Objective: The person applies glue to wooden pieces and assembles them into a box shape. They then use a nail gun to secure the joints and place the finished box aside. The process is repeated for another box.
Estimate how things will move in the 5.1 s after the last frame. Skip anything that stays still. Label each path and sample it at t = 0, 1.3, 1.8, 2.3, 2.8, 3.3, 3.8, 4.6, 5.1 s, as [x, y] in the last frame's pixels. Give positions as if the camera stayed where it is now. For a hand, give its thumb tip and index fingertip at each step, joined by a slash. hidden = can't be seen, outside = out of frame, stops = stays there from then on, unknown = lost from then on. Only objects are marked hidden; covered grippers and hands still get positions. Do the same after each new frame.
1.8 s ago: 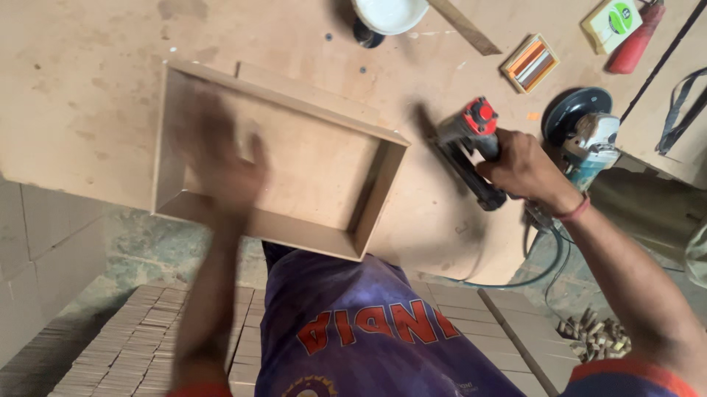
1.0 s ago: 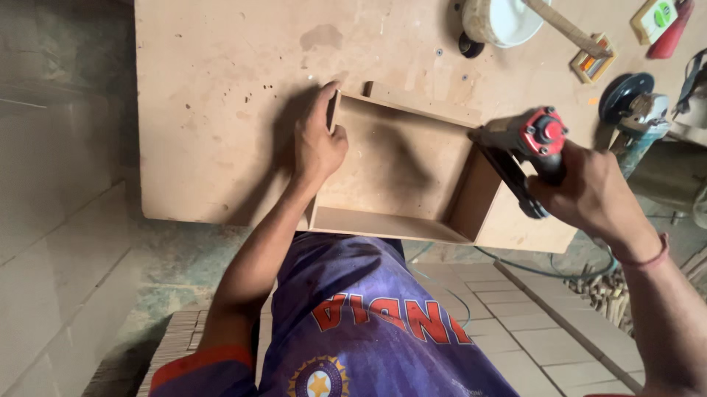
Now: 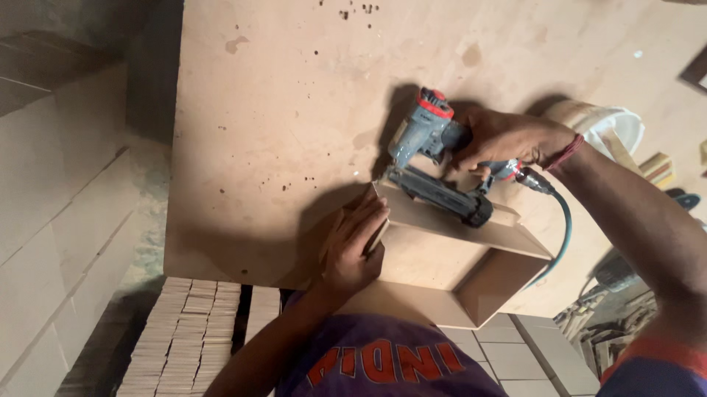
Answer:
rectangular wooden box frame: [444, 256] [449, 248] [448, 246] [446, 252] [421, 295] [505, 312] stops
grey and red pneumatic nail gun: [440, 154] [448, 163] [457, 168] [458, 170] [488, 195] [536, 344] [581, 344] [581, 350] [354, 206]
left hand: [372, 239]/[384, 209] [378, 234]/[395, 213] [385, 229]/[363, 197] [386, 226]/[364, 193] [369, 217]/[350, 181] [430, 320]/[428, 298] [479, 339]/[457, 333] [454, 299]/[463, 317] [307, 197]/[315, 158]
right hand: [456, 168]/[448, 154] [464, 181]/[477, 176] [475, 192]/[493, 188] [480, 193]/[491, 191] [490, 238]/[488, 178] [521, 378]/[527, 343] [579, 353]/[584, 321] outside/[571, 373] [307, 260]/[390, 225]

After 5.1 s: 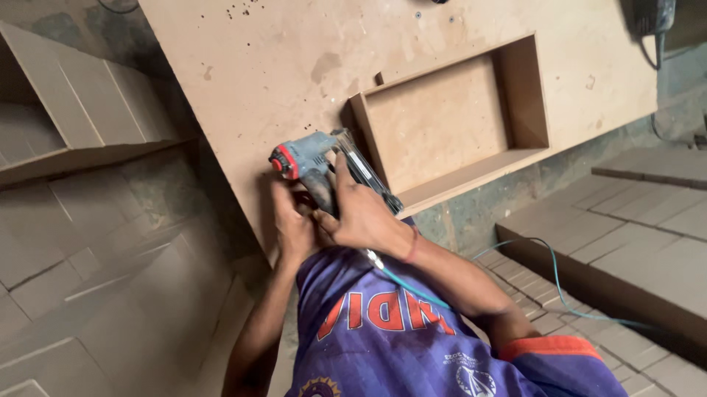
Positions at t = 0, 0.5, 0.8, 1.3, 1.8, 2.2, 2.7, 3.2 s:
grey and red pneumatic nail gun: [329, 171] [334, 143] [334, 142] [334, 140] [333, 136] [334, 134] [333, 135] [370, 152]
left hand: [310, 200]/[292, 173] [295, 143]/[307, 116] [295, 142]/[303, 115] [295, 137]/[304, 113] [293, 133]/[302, 108] [293, 129]/[302, 104] [293, 131]/[303, 107] [339, 183]/[340, 150]
right hand: [325, 217]/[350, 153] [313, 178]/[337, 146] [312, 180]/[338, 141] [311, 180]/[338, 142] [310, 180]/[339, 134] [310, 178]/[335, 132] [311, 177]/[334, 135] [376, 203]/[392, 143]

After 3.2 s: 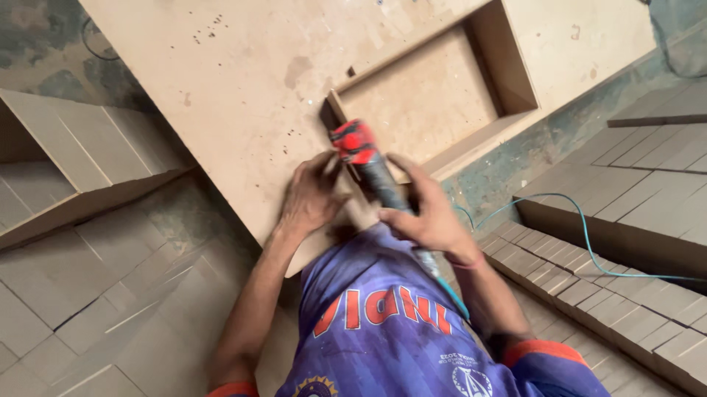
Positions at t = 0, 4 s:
grey and red pneumatic nail gun: [370, 165] [452, 226]
right hand: [383, 215]/[391, 153] [450, 243]/[441, 239]

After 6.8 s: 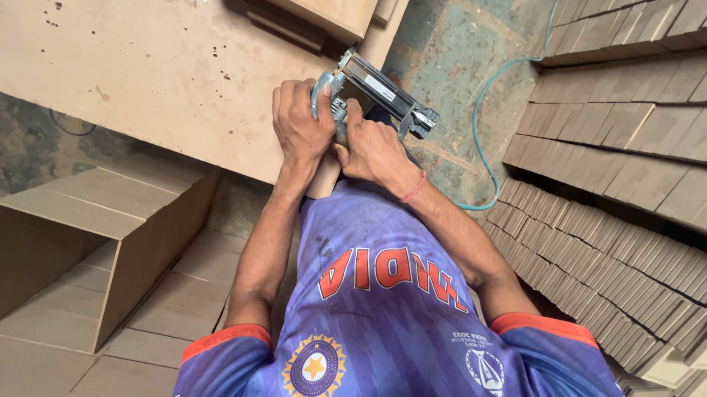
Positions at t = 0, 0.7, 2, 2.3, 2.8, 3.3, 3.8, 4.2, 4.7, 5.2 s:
rectangular wooden box frame: [323, 15] [323, 15] [363, 27] [354, 44] [222, 198] [166, 235] [146, 223] [148, 234] [142, 244] [145, 249]
grey and red pneumatic nail gun: [362, 97] [393, 94] hidden hidden hidden hidden hidden hidden hidden hidden
left hand: [326, 87]/[315, 82] [329, 81]/[333, 70] [333, 137]/[317, 139] [334, 161]/[310, 158] [326, 220]/[307, 228] [237, 207]/[237, 221] [188, 201]/[198, 213] [198, 202]/[207, 214] [198, 203]/[207, 216] [199, 206]/[214, 210]
right hand: [340, 149]/[356, 101] [407, 119]/[430, 70] outside outside [327, 31]/[338, 29] [283, 155]/[265, 140] [303, 103]/[279, 94] [307, 101]/[284, 95] [307, 104]/[284, 98] [305, 97]/[280, 90]

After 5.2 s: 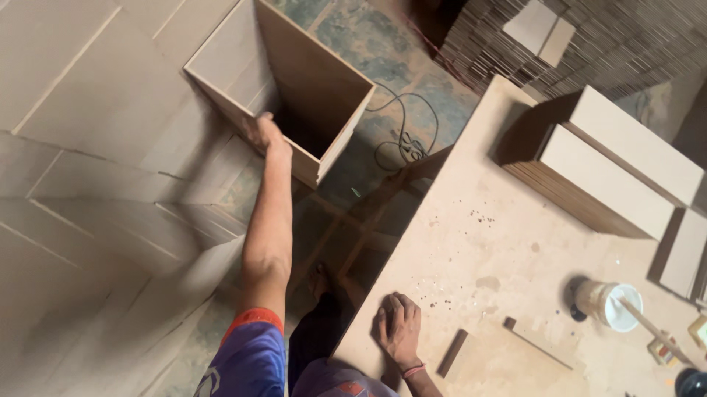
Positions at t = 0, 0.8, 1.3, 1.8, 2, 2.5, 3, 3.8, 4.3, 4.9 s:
rectangular wooden box frame: [281, 83] [472, 154] stops
wooden glue spreader stick: [656, 332] [656, 332] [656, 332] [656, 332] [656, 332] [656, 332] [656, 332] [656, 332] [656, 332] [600, 324]
left hand: [264, 115]/[242, 113] [333, 289]/[325, 287] [396, 339]/[386, 331] unknown
right hand: [383, 310]/[393, 295] [541, 319]/[557, 310] [607, 283]/[626, 285] [596, 274]/[620, 278] [634, 294]/[644, 294] outside [514, 395]/[503, 378] [516, 375]/[524, 353] [526, 387]/[533, 369] [575, 300]/[579, 293]

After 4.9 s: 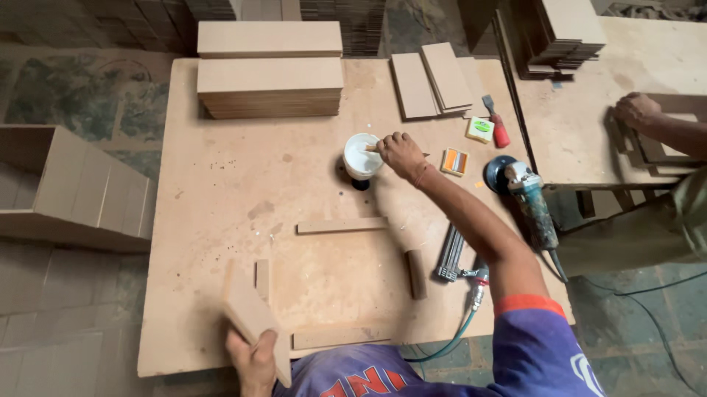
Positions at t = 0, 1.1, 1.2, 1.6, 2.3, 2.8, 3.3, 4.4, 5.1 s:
pair of short wooden panels: [254, 320] [270, 286] [281, 279] [285, 276] [276, 286] [247, 291] [238, 289] [227, 271] [214, 260]
wooden glue spreader stick: [395, 151] [361, 220] [340, 247] [304, 283] [317, 265] [327, 293] [317, 335] [313, 280] [311, 314]
left hand: [271, 330]/[257, 308] [282, 315]/[274, 274] [288, 310]/[281, 265] [292, 308]/[293, 263] [275, 313]/[276, 269] [247, 314]/[276, 274] [244, 312]/[263, 268] [208, 276]/[218, 233] [224, 268]/[222, 234]
right hand: [389, 153]/[386, 145] [367, 224]/[362, 235] [350, 252]/[342, 258] [315, 290]/[310, 270] [333, 277]/[323, 257] [362, 295]/[334, 285] [364, 337]/[329, 314] [336, 301]/[319, 277] [328, 333]/[313, 313]

